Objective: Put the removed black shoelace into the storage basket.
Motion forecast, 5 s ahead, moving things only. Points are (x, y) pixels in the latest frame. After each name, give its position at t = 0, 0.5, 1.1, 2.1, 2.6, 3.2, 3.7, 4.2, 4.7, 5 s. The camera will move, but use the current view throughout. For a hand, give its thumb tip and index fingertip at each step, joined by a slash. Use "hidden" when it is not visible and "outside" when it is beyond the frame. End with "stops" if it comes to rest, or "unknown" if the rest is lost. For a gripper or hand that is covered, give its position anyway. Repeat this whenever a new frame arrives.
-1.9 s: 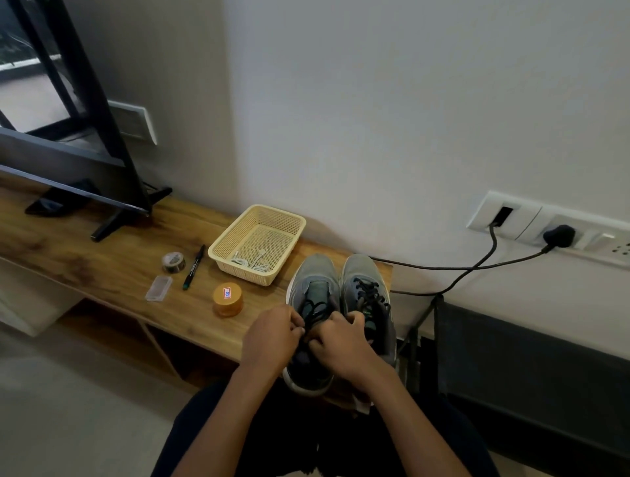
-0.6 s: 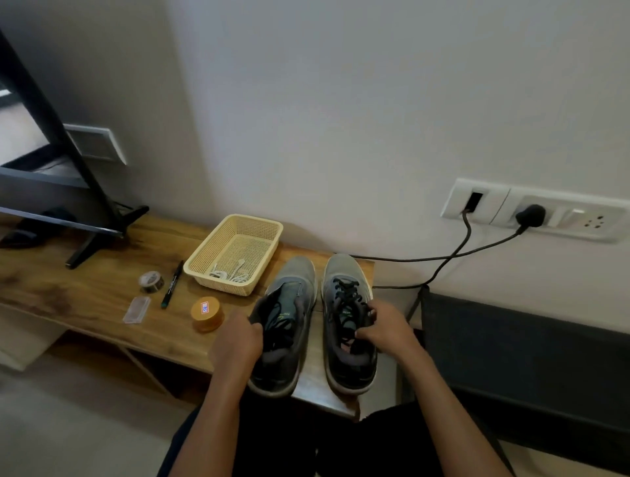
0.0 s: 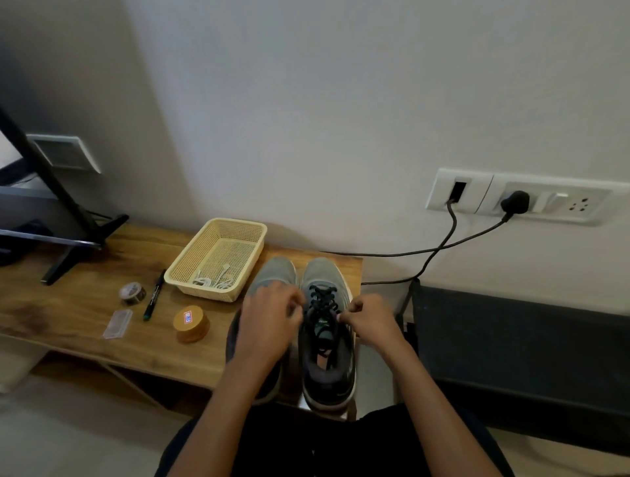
left hand: (303, 302)/(309, 296) (313, 311)/(318, 311) (299, 295)/(300, 296) (326, 319)/(323, 309) (325, 302)/(324, 301) (309, 304)/(313, 290) (323, 304)/(324, 303) (282, 305)/(284, 284) (329, 311)/(326, 308) (316, 315)/(312, 323)
right hand: (336, 313)/(347, 321) (357, 279)/(354, 279) (396, 289)/(390, 285) (329, 312)/(338, 305) (334, 309)/(343, 311) (335, 310)/(342, 313) (330, 308)/(340, 318) (334, 308)/(342, 316) stops

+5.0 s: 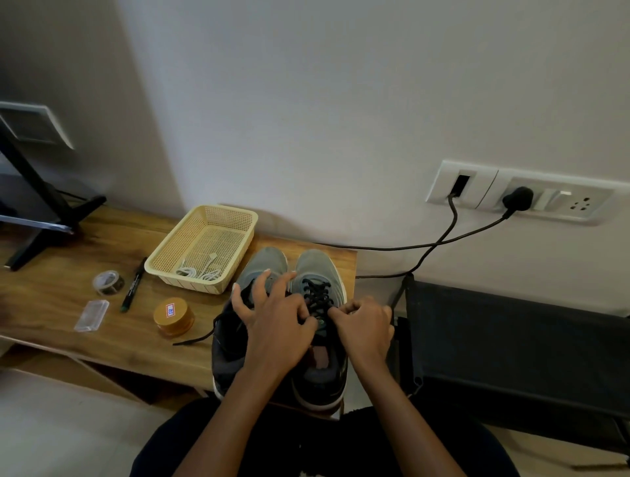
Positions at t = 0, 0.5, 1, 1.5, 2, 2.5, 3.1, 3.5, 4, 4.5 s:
left hand: (311, 311)/(306, 321) (323, 321)/(318, 302) (303, 311)/(298, 324) (260, 300)/(251, 306) (308, 306)/(294, 311) (303, 306)/(295, 317) (302, 304)/(295, 314) (298, 305)/(294, 320) stops
right hand: (332, 303)/(339, 312) (330, 305)/(335, 315) (327, 304)/(334, 314) (331, 304)/(337, 314) (313, 304)/(311, 297) (318, 299)/(320, 301) (313, 320)/(315, 315) (366, 282)/(368, 283) (309, 309)/(310, 306) (372, 283)/(373, 284)

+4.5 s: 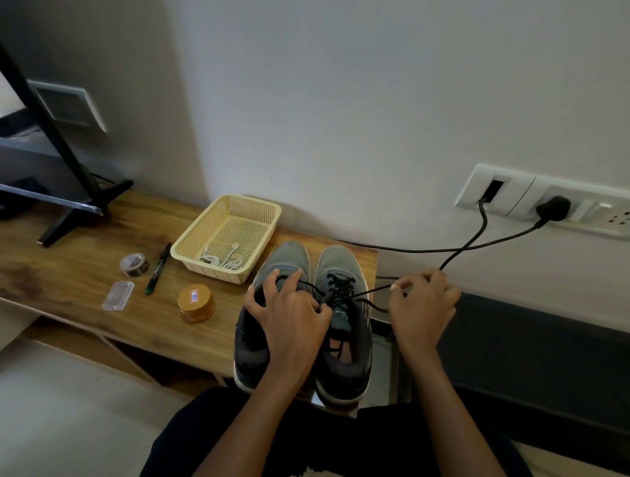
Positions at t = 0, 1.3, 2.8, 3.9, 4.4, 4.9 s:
black shoelace: (344, 292) (340, 288) (331, 286) (333, 287) (341, 289) (329, 286)
left hand: (324, 300)/(321, 316) (341, 305)/(341, 290) (284, 253)/(282, 252) (280, 260)/(281, 256) (344, 291)/(341, 289) (270, 266)/(268, 263)
right hand: (398, 284)/(398, 286) (347, 304)/(354, 301) (356, 299)/(360, 300) (357, 298)/(361, 301) (356, 297)/(359, 300) (355, 298)/(356, 303)

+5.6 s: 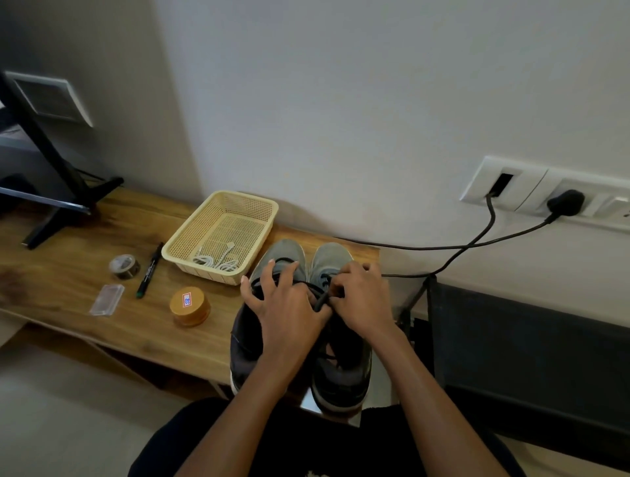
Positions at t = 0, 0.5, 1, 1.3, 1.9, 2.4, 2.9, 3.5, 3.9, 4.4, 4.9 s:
black shoelace: (326, 286) (338, 287) (329, 287) (340, 285) (328, 286) (337, 286) (330, 287) (340, 288) (340, 284) (341, 286) (334, 282)
left hand: (329, 300)/(315, 306) (323, 299)/(314, 309) (325, 298)/(315, 309) (324, 298)/(314, 310) (323, 298)/(313, 308) (322, 297)/(314, 310) (323, 298)/(313, 310) (330, 296)/(317, 285) (338, 292)/(341, 283) (338, 288)/(338, 281) (321, 274)/(322, 263)
right hand: (330, 290)/(328, 285) (380, 276)/(378, 281) (329, 289)/(330, 288) (389, 262)/(387, 267) (332, 285)/(330, 285) (364, 274)/(360, 247) (343, 275)/(341, 276) (393, 268)/(391, 274) (341, 289)/(348, 298) (336, 292)/(358, 297) (348, 291)/(364, 298)

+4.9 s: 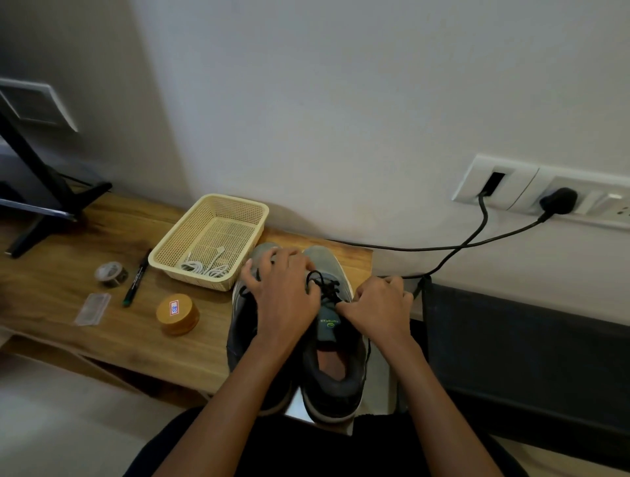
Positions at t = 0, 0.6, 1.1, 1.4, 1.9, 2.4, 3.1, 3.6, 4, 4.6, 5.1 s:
left hand: (311, 278)/(312, 268) (325, 285)/(323, 284) (312, 274)/(315, 261) (329, 293)/(327, 289) (281, 254)/(281, 238) (321, 281)/(320, 278) (330, 297)/(329, 291) (252, 251)/(260, 252) (313, 279)/(300, 280) (312, 306)/(300, 315) (321, 305)/(303, 311)
right hand: (338, 296)/(356, 303) (336, 297)/(354, 299) (336, 300)/(351, 301) (336, 300)/(349, 304) (339, 299)/(352, 307) (340, 296)/(354, 304) (337, 297)/(352, 310) (345, 298)/(359, 308) (336, 281)/(341, 290) (326, 283)/(327, 284) (331, 292)/(321, 286)

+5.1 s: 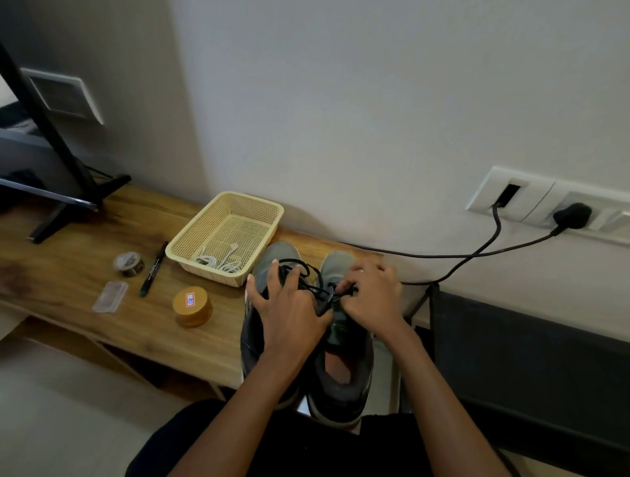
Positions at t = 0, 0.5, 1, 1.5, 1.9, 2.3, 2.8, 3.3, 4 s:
black shoelace: (333, 293) (342, 292) (330, 292) (343, 291) (330, 293) (343, 292) (327, 293) (355, 300) (349, 293)
left hand: (335, 305)/(316, 310) (326, 301)/(317, 311) (330, 303)/(316, 301) (325, 304)/(318, 310) (329, 303)/(318, 303) (328, 303)/(320, 307) (329, 303)/(317, 299) (335, 299)/(326, 283) (342, 285)/(343, 285)
right hand: (344, 293)/(335, 286) (394, 263)/(393, 266) (338, 295)/(333, 290) (395, 264)/(393, 270) (331, 299)/(329, 295) (386, 263)/(382, 268) (330, 301)/(330, 297) (390, 279)/(387, 274) (345, 296)/(357, 307)

